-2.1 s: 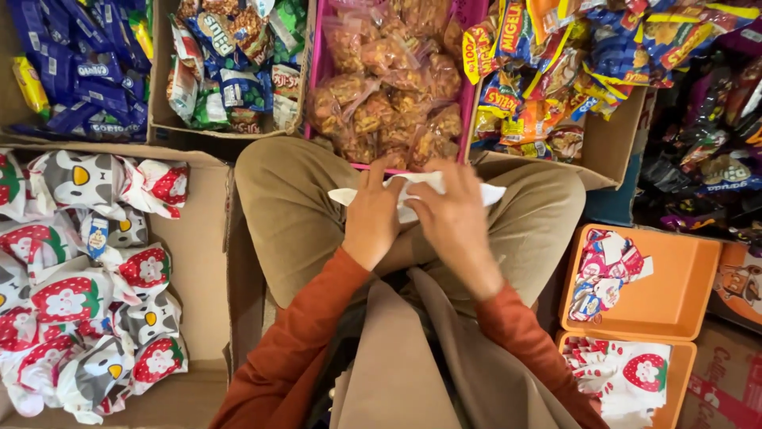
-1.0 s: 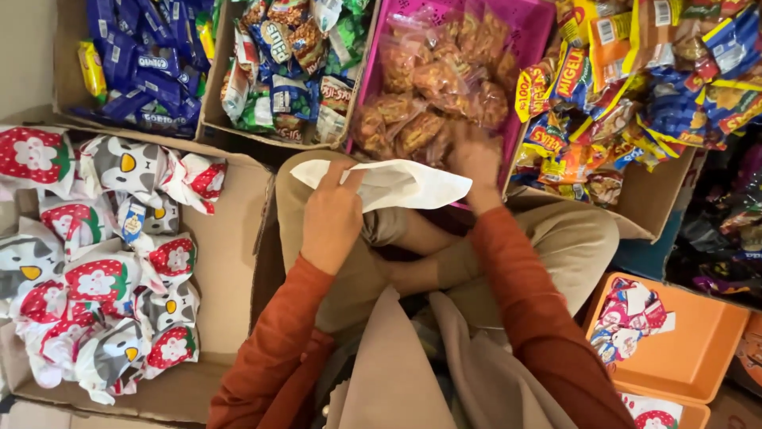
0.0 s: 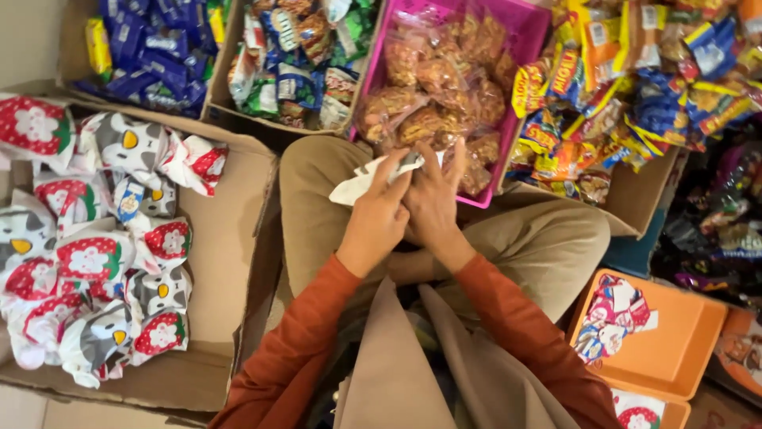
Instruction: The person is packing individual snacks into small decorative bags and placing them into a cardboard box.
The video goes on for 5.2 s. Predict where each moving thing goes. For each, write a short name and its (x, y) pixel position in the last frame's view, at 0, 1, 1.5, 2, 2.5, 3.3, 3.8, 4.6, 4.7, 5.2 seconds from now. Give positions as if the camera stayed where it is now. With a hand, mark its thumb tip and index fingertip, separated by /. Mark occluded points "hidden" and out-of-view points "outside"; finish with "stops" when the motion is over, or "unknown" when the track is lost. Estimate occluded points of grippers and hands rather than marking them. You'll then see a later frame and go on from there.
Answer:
white penguin-print gift bag: (379, 179) (254, 127) (277, 148) (341, 176) (336, 188) (296, 194) (217, 73) (205, 62) (216, 78) (387, 205)
clear packet of orange-brown snacks: (411, 163) (151, 104) (185, 141) hidden hidden hidden hidden hidden hidden hidden
white, green and orange snack packet: (336, 108) (348, 78) (325, 137) (332, 177) hidden hidden hidden hidden hidden hidden
blue Gorioroi-style cookie packet: hidden hidden hidden hidden hidden hidden (135, 87) (141, 81) (221, 109) (403, 216)
left hand: (399, 205)/(409, 171) (253, 161)/(227, 117) (282, 174)/(262, 129) (332, 213)/(324, 164) (328, 213)/(341, 171) (319, 210)/(327, 164) (163, 96)/(144, 71) (133, 106)/(121, 89) (201, 133)/(186, 119) (374, 205)/(377, 188)
right hand: (398, 173)/(396, 164) (346, 108)/(342, 101) (326, 155)/(361, 120) (334, 198)/(326, 187) (342, 220)/(331, 207) (328, 190)/(324, 174) (242, 72)/(235, 53) (221, 81)/(235, 64) (247, 113)/(259, 91) (402, 216)/(406, 211)

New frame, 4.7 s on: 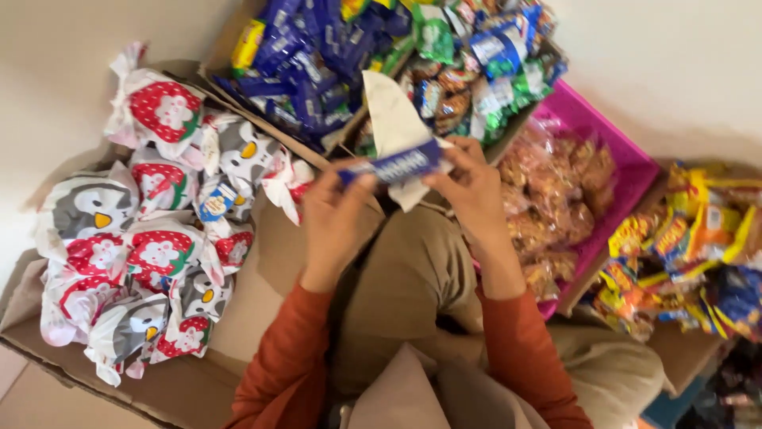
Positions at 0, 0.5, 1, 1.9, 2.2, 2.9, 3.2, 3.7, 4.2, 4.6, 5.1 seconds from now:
white penguin-print gift bag: (401, 137) (501, 296) (537, 321) (516, 306) (528, 317) (578, 362) (588, 386) (598, 417) (616, 414) outside outside
blue Gorioroi-style cookie packet: (395, 164) (513, 312) (577, 336) (510, 308) (524, 308) hidden hidden hidden hidden hidden hidden
left hand: (371, 180)/(361, 163) (491, 292)/(492, 274) (507, 303)/(511, 297) (513, 320)/(529, 311) (510, 305)/(516, 297) (580, 374)/(590, 335) (586, 376)/(570, 377) (613, 416)/(586, 418) (631, 406)/(611, 405) outside outside
right hand: (420, 177)/(430, 158) (516, 313)/(518, 308) (568, 342)/(578, 326) (506, 291)/(530, 269) (543, 330)/(557, 304) (578, 361)/(575, 361) (596, 341)/(600, 335) (663, 360)/(665, 350) outside outside outside

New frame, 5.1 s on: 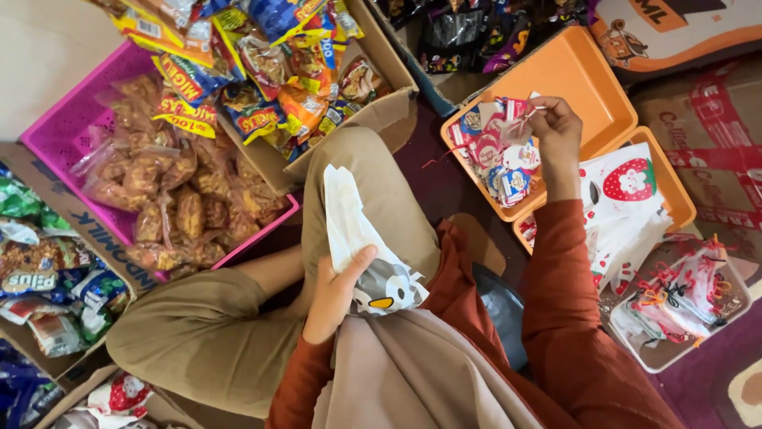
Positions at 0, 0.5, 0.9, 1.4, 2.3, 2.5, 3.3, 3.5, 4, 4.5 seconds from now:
white penguin-print gift bag: (369, 260) (344, 255) (294, 266) (335, 257) (308, 281) (305, 268) (316, 274) (311, 268) (289, 259) (289, 292)
paper gift tag with red string: (516, 129) (372, 205) (320, 222) (337, 216) (326, 272) (307, 256) (326, 250) (314, 251) (301, 224) (301, 275)
left hand: (383, 247)/(373, 274) (354, 237)/(348, 268) (298, 249)/(299, 288) (333, 257)/(336, 243) (321, 277)/(305, 268) (309, 269)/(307, 275) (291, 270)/(312, 276) (281, 270)/(302, 273) (283, 268)/(276, 251) (258, 271)/(263, 284)
right hand: (531, 118)/(532, 101) (379, 177)/(375, 166) (349, 167)/(355, 172) (323, 164)/(311, 151) (295, 276)/(287, 276) (313, 255)/(301, 246) (317, 231)/(320, 233) (304, 218)/(302, 215) (279, 246)/(284, 233) (295, 261)/(296, 275)

